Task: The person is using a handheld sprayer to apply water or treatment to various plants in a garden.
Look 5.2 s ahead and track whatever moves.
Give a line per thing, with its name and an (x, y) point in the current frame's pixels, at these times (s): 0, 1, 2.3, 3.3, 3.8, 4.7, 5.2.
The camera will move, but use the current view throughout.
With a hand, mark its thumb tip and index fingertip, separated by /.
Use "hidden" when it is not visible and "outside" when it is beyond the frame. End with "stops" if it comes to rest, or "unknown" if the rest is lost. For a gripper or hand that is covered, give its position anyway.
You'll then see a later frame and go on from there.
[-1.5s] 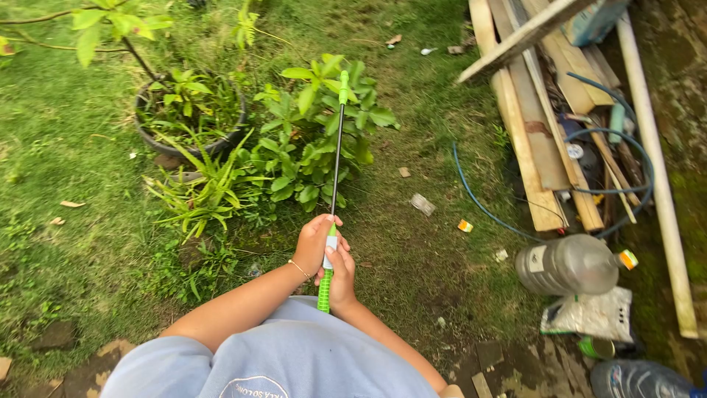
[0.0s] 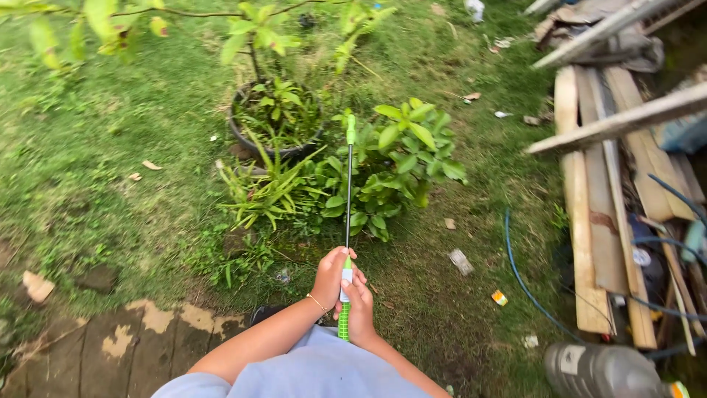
green and black sprayer wand: (348, 228) (375, 232) (410, 242) (317, 227) (364, 227) (354, 227) (282, 239)
left hand: (345, 251)/(354, 257) (368, 254)/(375, 262) (397, 263)/(403, 274) (318, 250)/(329, 254) (359, 251)/(367, 258) (352, 250)/(362, 256) (293, 262)/(304, 264)
right hand: (346, 282)/(338, 277) (367, 284)/(355, 280) (390, 294)/(381, 284) (326, 277)/(317, 279) (362, 281)/(350, 277) (356, 282)/(346, 276) (309, 288)/(298, 290)

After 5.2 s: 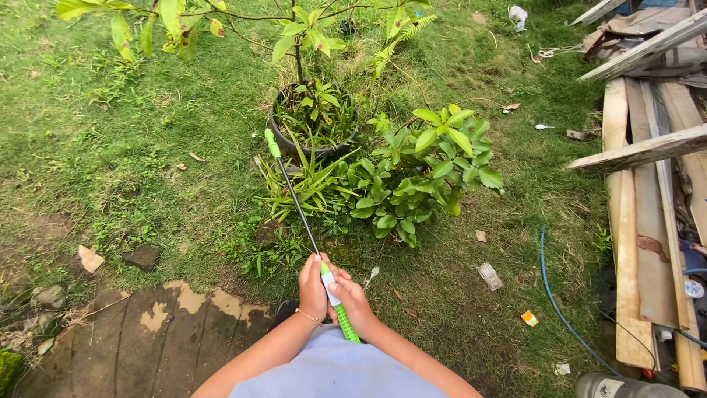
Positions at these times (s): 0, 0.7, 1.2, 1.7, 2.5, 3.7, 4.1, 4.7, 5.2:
green and black sprayer wand: (309, 235) (382, 236) (416, 254) (333, 235) (372, 208) (366, 185) (347, 191) (434, 207) (431, 201)
left hand: (318, 259)/(329, 261) (378, 258)/(386, 265) (407, 274)/(414, 282) (334, 252)/(346, 259) (373, 218)/(386, 221) (374, 206)/(383, 201) (351, 207)/(364, 210) (432, 229)/(441, 235) (430, 225)/(438, 232)
right hand: (332, 286)/(321, 287) (382, 288)/(370, 289) (406, 303)/(392, 302) (349, 282)/(337, 282) (385, 282)/(374, 268) (371, 259)/(356, 270) (357, 251)/(344, 264) (414, 286)/(396, 290) (414, 272)/(400, 273)

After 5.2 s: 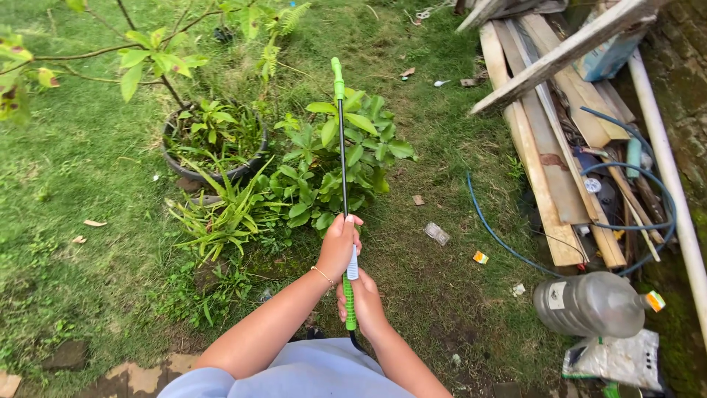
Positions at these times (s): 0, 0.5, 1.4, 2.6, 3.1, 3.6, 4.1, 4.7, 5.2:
green and black sprayer wand: (345, 197) (263, 196) (335, 219) (251, 227) (315, 220) (335, 218) (271, 220) (328, 218) (333, 221)
left hand: (352, 220)/(361, 223) (277, 214)/(291, 215) (341, 230)/(351, 232) (264, 236)/(274, 233) (323, 231)/(334, 233) (344, 233)/(354, 236) (284, 231)/(295, 230) (336, 230)/(346, 233) (340, 233)/(350, 236)
right hand: (352, 271)/(339, 277) (294, 264)/(282, 268) (347, 285)/(332, 282) (285, 280)/(276, 288) (330, 284)/(324, 281) (347, 278)/(337, 284) (298, 282)/(293, 281) (342, 291)/(331, 277) (348, 285)/(335, 281)

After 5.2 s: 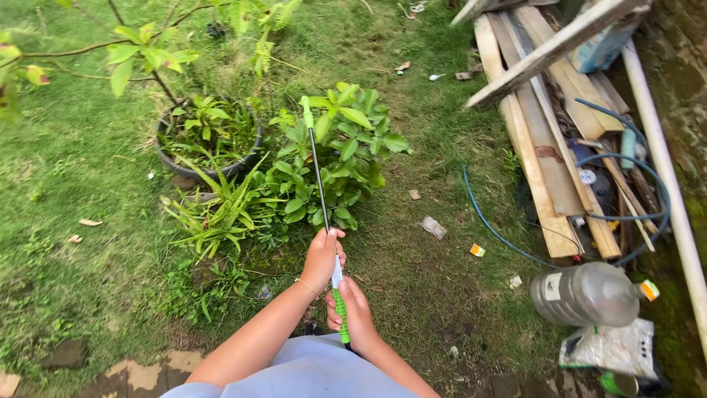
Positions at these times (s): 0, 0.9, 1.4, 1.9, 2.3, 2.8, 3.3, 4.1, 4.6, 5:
green and black sprayer wand: (326, 220) (257, 234) (383, 230) (362, 220) (277, 224) (279, 226) (339, 231) (275, 227) (254, 214) (266, 226)
left hand: (334, 232)/(344, 234) (269, 243)/(281, 240) (378, 256)/(383, 260) (359, 253)/(371, 250) (292, 260)/(299, 246) (292, 256)/(302, 250) (338, 261)/(350, 262) (287, 253)/(301, 252) (270, 239)/(280, 237) (280, 252)/(293, 246)
right hand: (342, 284)/(329, 280) (291, 293)/(283, 292) (378, 282)/(369, 273) (364, 281)/(353, 272) (304, 279)/(294, 279) (306, 278)/(298, 282) (341, 292)/(333, 283) (297, 277)/(290, 276) (283, 260)/(275, 264) (292, 270)/(287, 276)

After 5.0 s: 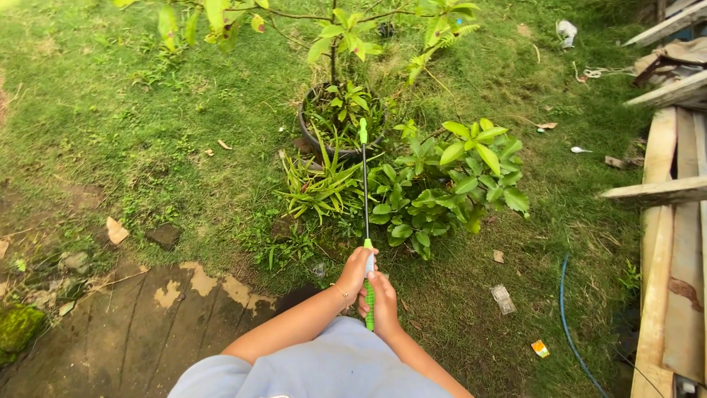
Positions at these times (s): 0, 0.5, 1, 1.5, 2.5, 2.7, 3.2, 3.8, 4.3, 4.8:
green and black sprayer wand: (367, 222) (420, 258) (426, 269) (367, 231) (302, 191) (306, 197) (333, 219) (361, 236) (338, 216) (299, 188)
left hand: (367, 251)/(379, 251) (411, 281)/(415, 292) (413, 292)/(417, 302) (359, 261)/(370, 265) (299, 215)/(314, 221) (302, 216)/(315, 227) (320, 237)/(329, 251) (342, 257)/(352, 267) (322, 242)/(336, 248) (290, 219)/(305, 219)
right hand: (371, 274)/(363, 277) (403, 310)/(395, 301) (404, 318)/(394, 313) (353, 285)/(347, 282) (298, 239)/(293, 239) (303, 242)/(294, 244) (315, 263)/(307, 257) (326, 282)/(322, 273) (313, 269)/(306, 262) (286, 253)/(283, 245)

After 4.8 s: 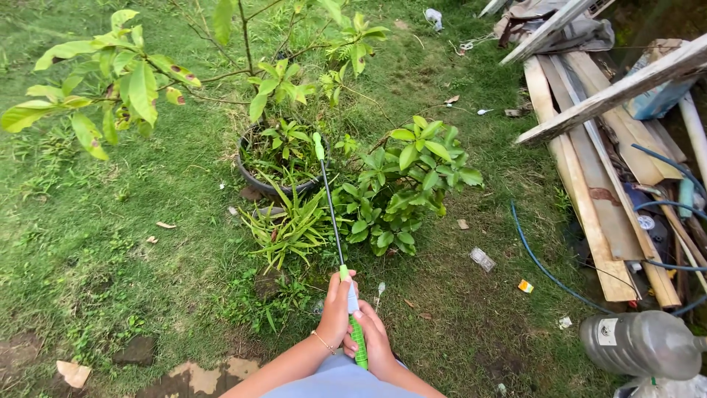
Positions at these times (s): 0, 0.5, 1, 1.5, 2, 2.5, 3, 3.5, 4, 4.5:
green and black sprayer wand: (338, 248) (343, 256) (414, 275) (398, 270) (347, 260) (364, 263) (403, 274) (380, 259) (346, 252) (376, 258)
left hand: (345, 282)/(355, 274) (346, 285)/(358, 286) (407, 308)/(416, 305) (394, 301)/(404, 300) (351, 292)/(363, 289) (366, 298)/(376, 294) (400, 311)/(410, 307) (378, 291)/(390, 290) (351, 285)/(362, 279) (377, 290)/(387, 287)
right hand: (357, 315)/(348, 308) (360, 317)/(348, 313) (410, 340)/(395, 330) (397, 337)/(383, 325) (360, 324)/(351, 322) (378, 331)/(365, 324) (404, 344)/(392, 334) (385, 325)/(375, 318) (363, 314)/(352, 310) (387, 321)/(376, 317)

